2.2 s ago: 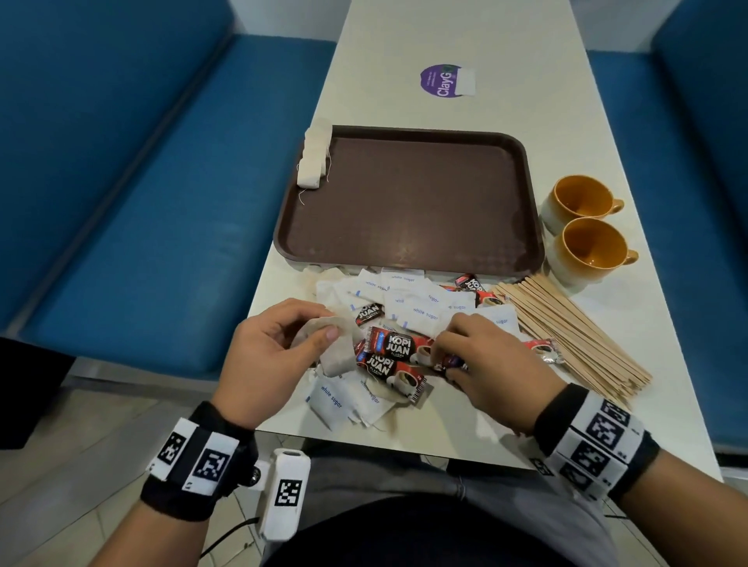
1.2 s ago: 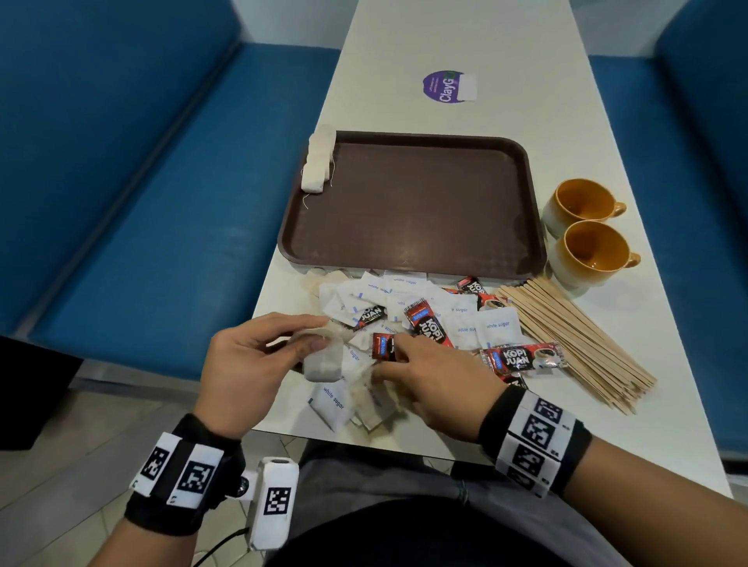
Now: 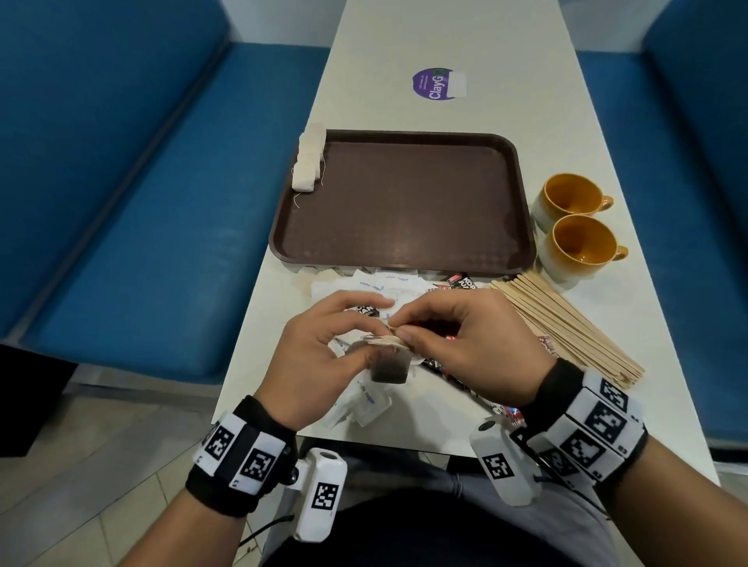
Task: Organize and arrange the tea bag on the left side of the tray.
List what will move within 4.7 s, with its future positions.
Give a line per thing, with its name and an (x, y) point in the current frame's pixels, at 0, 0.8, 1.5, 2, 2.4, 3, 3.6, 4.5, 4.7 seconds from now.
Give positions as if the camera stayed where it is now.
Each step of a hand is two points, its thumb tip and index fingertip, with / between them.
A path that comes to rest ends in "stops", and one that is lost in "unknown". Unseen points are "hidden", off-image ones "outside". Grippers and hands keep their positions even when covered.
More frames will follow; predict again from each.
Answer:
bunch of tea bags: (387, 358) (319, 348) (338, 349) (345, 358) (356, 368) (358, 352) (342, 352) (380, 355) (371, 349)
beige tea bag: hidden hidden (404, 335) (400, 346) (403, 342) (404, 346) (391, 342) (390, 323) (379, 323)
Kopi Juan coffee sachet: (404, 341) (406, 330) (444, 326) hidden hidden hidden hidden hidden hidden
left hand: (386, 350)/(390, 339) (315, 341)/(314, 319) (331, 339)/(331, 326) (342, 347)/(344, 324) (359, 358)/(363, 348) (350, 341)/(349, 331) (342, 351)/(335, 341) (379, 349)/(377, 339) (367, 342)/(368, 331)
right hand: (404, 331)/(393, 326) (397, 348)/(385, 317) (421, 326)/(418, 315) (408, 320)/(414, 328) (422, 311)/(423, 315) (413, 328)/(410, 325) (415, 336)/(409, 336) (406, 329)/(394, 313) (393, 326)/(381, 315)

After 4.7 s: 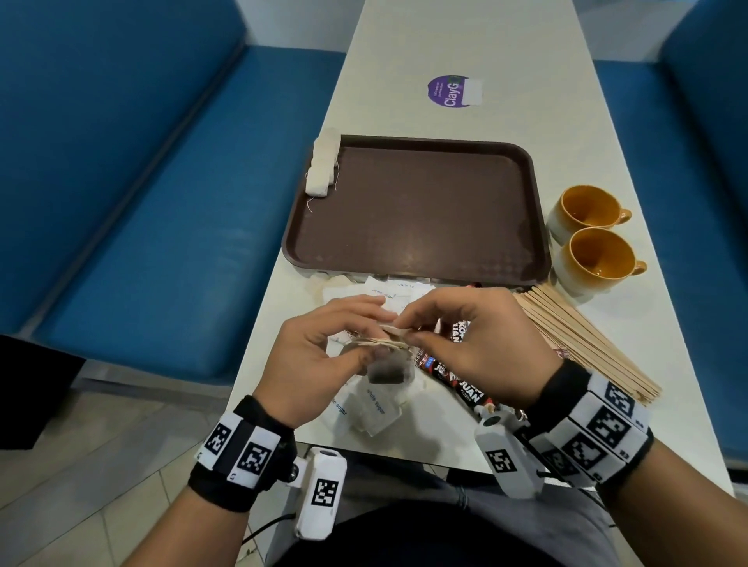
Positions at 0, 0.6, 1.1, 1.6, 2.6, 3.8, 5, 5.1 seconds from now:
bunch of tea bags: (386, 360) (368, 339) (374, 351) (369, 318) (308, 276) (235, 251) (266, 253) (266, 252)
white tea bag: hidden (375, 318) (393, 309) (370, 369) (364, 225) (342, 257) (316, 197) (318, 195)
left hand: (381, 352)/(383, 342) (372, 313)/(369, 309) (370, 297)/(405, 315) (365, 286)/(394, 296) (303, 254)/(330, 265) (230, 234)/(258, 234) (265, 239)/(285, 240) (265, 238)/(285, 240)
right hand: (408, 338)/(397, 326) (378, 343)/(400, 331) (405, 307)/(418, 312) (384, 363)/(394, 360) (374, 206)/(371, 201) (337, 253)/(327, 258) (311, 183)/(312, 179) (314, 182)/(317, 175)

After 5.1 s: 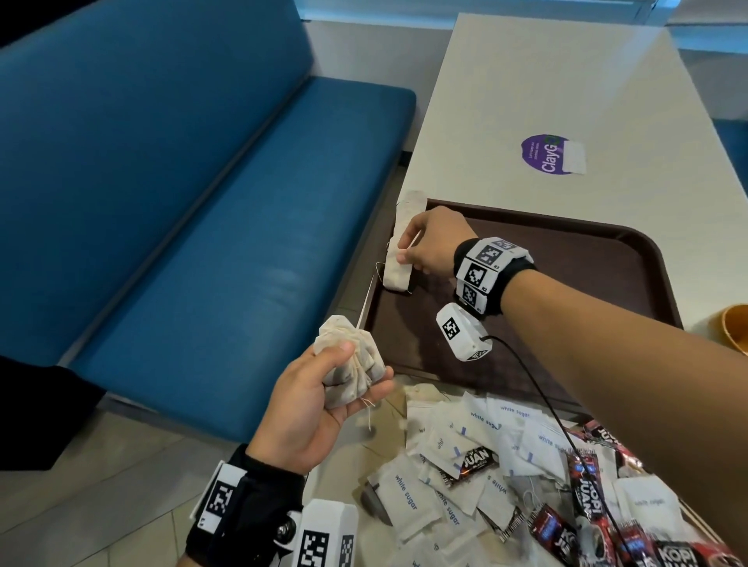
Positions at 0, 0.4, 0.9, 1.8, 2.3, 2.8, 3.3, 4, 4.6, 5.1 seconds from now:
bunch of tea bags: (349, 359) (351, 355) (372, 353) (355, 349) (348, 351) (350, 350) (348, 348) (368, 342) (345, 346) (343, 347)
white tea bag: hidden hidden (359, 326) (441, 221) (399, 296) (391, 289) (391, 288) (387, 289) (387, 289) hidden
white tea bag: hidden hidden hidden hidden hidden hidden hidden (360, 334) (404, 287) (390, 302)
left hand: (352, 344)/(372, 342) (348, 373)/(376, 344) (383, 381)/(396, 339) (364, 369)/(378, 340) (357, 367)/(367, 342) (355, 362)/(371, 337) (350, 372)/(370, 345) (381, 354)/(387, 333) (346, 353)/(361, 341) (345, 357)/(359, 344)
right hand: (398, 258)/(403, 251) (396, 249)/(408, 240) (365, 334)/(372, 315) (445, 218)/(449, 218) (403, 284)/(406, 285) (393, 276)/(405, 271) (405, 269)/(413, 267) (373, 329)/(376, 327) (404, 279)/(403, 281) (394, 290)/(400, 287)

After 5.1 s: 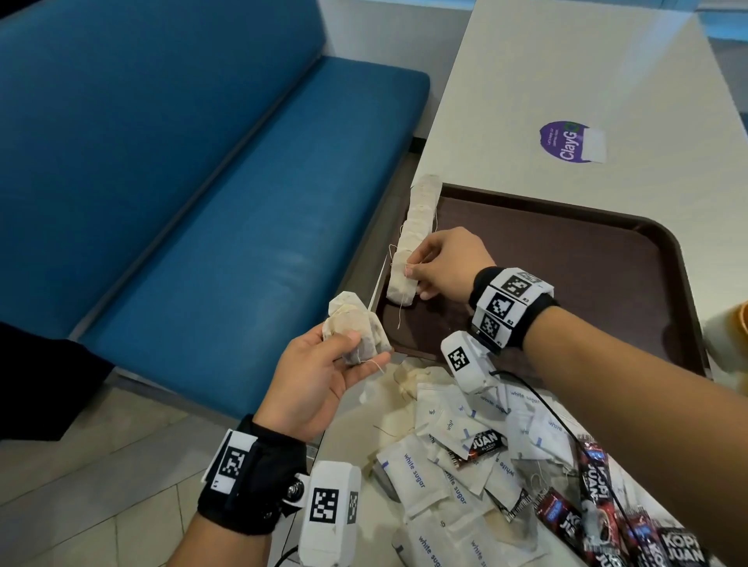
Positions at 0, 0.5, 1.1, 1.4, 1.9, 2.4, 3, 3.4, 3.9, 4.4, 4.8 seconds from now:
bunch of tea bags: (355, 327) (363, 322) (359, 318) (342, 319) (341, 325) (372, 324) (354, 320) (339, 324) (345, 324) (384, 318) (399, 307)
white tea bag: hidden hidden (408, 291) (403, 315) (398, 299) (398, 303) (397, 309) hidden hidden hidden hidden
white tea bag: hidden hidden hidden hidden hidden (365, 313) (407, 288) (397, 316) (398, 310) hidden hidden
white tea bag: hidden hidden hidden hidden hidden hidden hidden hidden hidden (372, 300) (443, 254)
left hand: (357, 337)/(372, 324) (370, 344)/(379, 320) (358, 316)/(374, 316) (340, 307)/(358, 309) (341, 315)/(358, 314) (380, 338)/(387, 319) (348, 315)/(367, 314) (334, 321)/(354, 320) (342, 342)/(361, 328) (382, 329)/(393, 312) (402, 319)/(409, 302)
right hand: (407, 273)/(413, 270) (383, 283)/(395, 283) (413, 271)/(416, 279) (405, 290)/(408, 300) (404, 283)/(415, 281) (365, 311)/(380, 297) (415, 274)/(413, 276) (398, 303)/(399, 306) (397, 304)/(402, 299) (378, 306)/(386, 295) (442, 260)/(444, 254)

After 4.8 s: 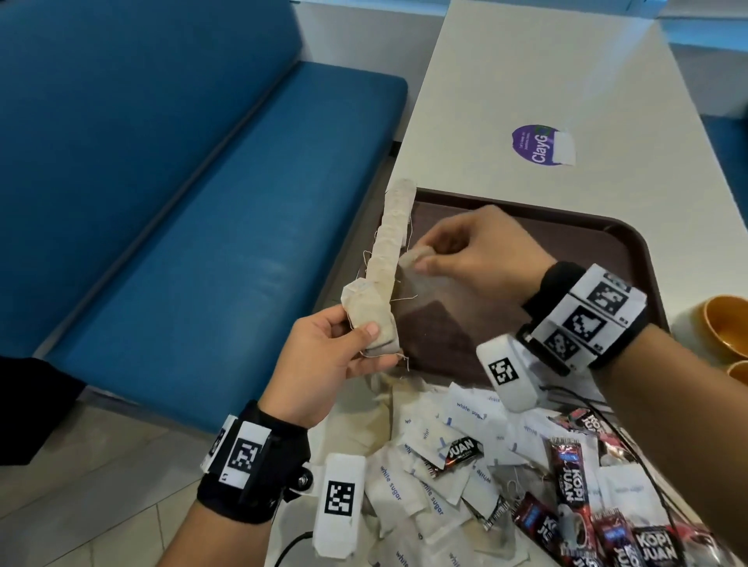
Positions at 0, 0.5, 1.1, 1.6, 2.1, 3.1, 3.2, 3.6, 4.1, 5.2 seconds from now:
bunch of tea bags: (370, 316) (370, 316) (370, 313) (369, 303) (365, 305) (363, 306) (363, 306) (357, 309) (362, 303) (374, 326)
white tea bag: (414, 261) (425, 203) (423, 205) (421, 195) stops
white tea bag: hidden hidden hidden hidden (376, 300) (420, 215) (420, 214) (420, 213) (420, 206) (420, 206)
left hand: (374, 328)/(381, 310) (372, 327)/(379, 309) (371, 326)/(379, 307) (372, 314)/(377, 293) (371, 303)/(377, 291) (363, 304)/(373, 294) (363, 306)/(372, 294) (356, 310)/(367, 299) (357, 321)/(371, 297) (359, 321)/(375, 310)
right hand: (412, 267)/(414, 261) (431, 198)/(435, 196) (430, 196)/(436, 181) (381, 255)/(382, 250) (384, 288)/(379, 273) (429, 205)/(428, 205) (429, 203)/(428, 202) (428, 201)/(429, 196) (419, 201)/(417, 197) (430, 236)/(421, 231)

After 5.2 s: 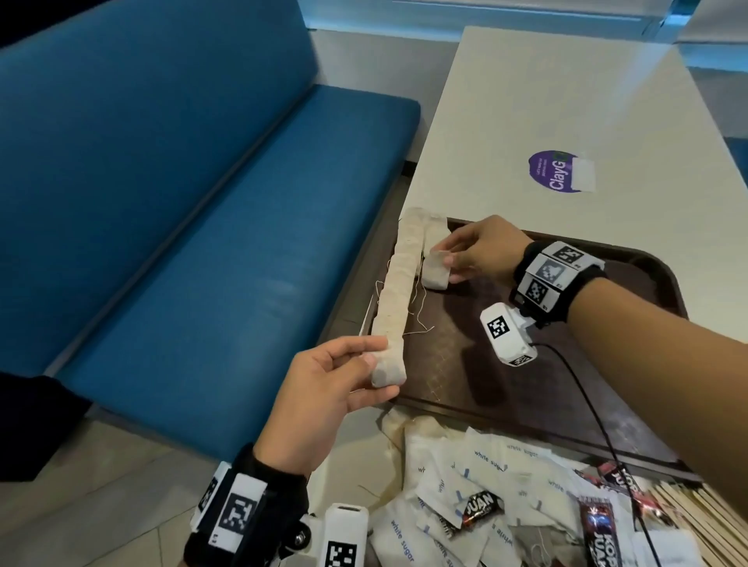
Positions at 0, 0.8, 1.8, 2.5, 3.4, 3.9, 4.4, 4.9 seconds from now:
white tea bag: (435, 270) (434, 257) (434, 251) stops
white tea bag: hidden hidden (429, 290) (435, 272) (429, 271) stops
left hand: (372, 359)/(389, 348) (374, 359)/(392, 350) (398, 368)/(380, 340) (405, 405)/(377, 331) (404, 401)/(379, 331) (408, 375)/(379, 302) (401, 350)/(407, 295) (382, 415)/(369, 338)
right hand: (445, 266)/(436, 261) (445, 247)/(452, 241) (431, 279)/(436, 280) (442, 262)/(446, 260) (455, 248)/(455, 246) (460, 235)/(450, 224) (459, 261)/(450, 248) (413, 367)/(402, 359)

